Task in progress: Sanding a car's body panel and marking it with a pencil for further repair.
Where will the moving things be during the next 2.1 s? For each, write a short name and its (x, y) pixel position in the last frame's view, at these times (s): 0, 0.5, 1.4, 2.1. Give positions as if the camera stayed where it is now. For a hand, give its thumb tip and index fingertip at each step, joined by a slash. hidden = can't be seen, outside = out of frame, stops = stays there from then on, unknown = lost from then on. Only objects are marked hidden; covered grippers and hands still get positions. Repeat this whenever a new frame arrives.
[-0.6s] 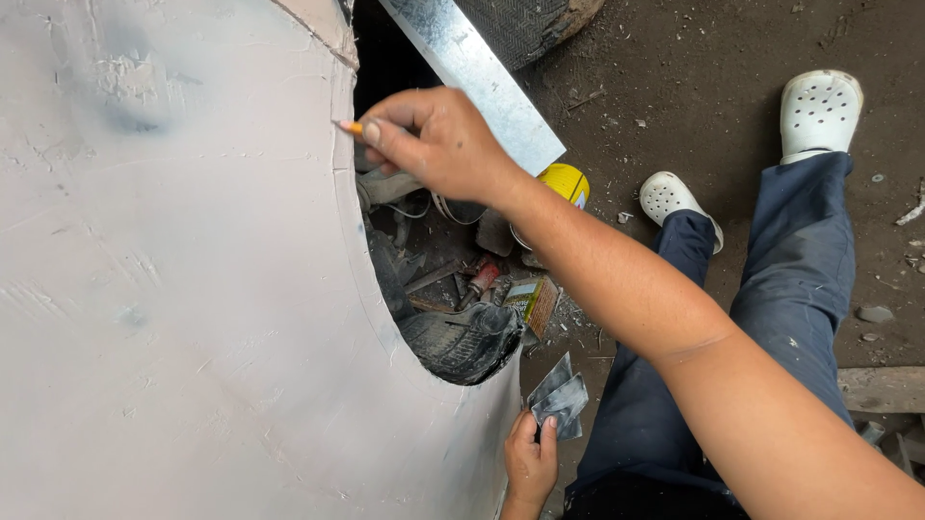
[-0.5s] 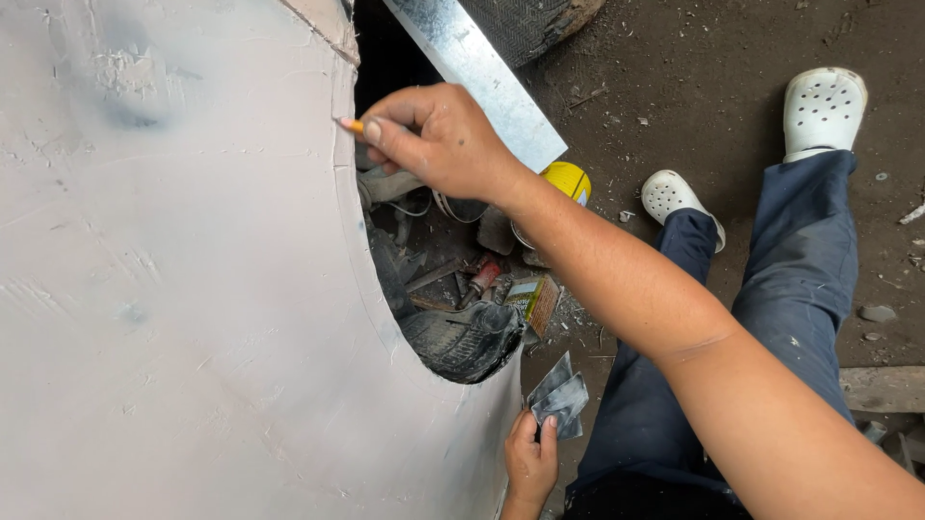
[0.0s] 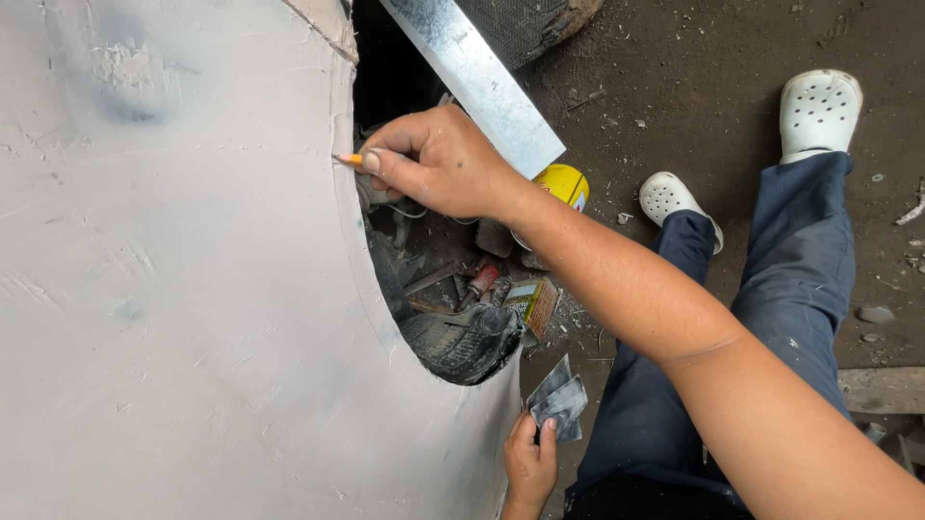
short orange pencil: (351, 159) (349, 127) (354, 186) (361, 183)
right hand: (364, 151)/(364, 165) (366, 129)/(362, 144) (367, 177)/(364, 186) (375, 184)/(373, 193)

